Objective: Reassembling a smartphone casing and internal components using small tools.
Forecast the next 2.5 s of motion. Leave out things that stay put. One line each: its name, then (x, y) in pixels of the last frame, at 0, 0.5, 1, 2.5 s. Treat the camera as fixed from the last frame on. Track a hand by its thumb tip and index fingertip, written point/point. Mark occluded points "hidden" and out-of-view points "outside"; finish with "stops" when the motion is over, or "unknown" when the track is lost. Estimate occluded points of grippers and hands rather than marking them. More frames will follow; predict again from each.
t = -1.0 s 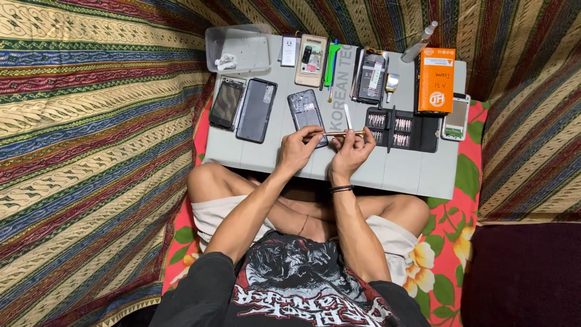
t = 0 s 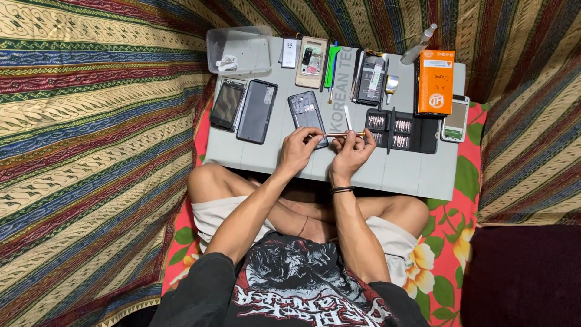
gold precision screwdriver: (345, 134) (345, 135) (346, 135) (356, 127)
left hand: (320, 135)/(322, 132) (320, 135)/(320, 133) (317, 134)/(318, 133) (315, 133)/(311, 120)
right hand: (354, 132)/(366, 130) (355, 132)/(367, 131) (356, 132)/(367, 130) (366, 125)/(381, 121)

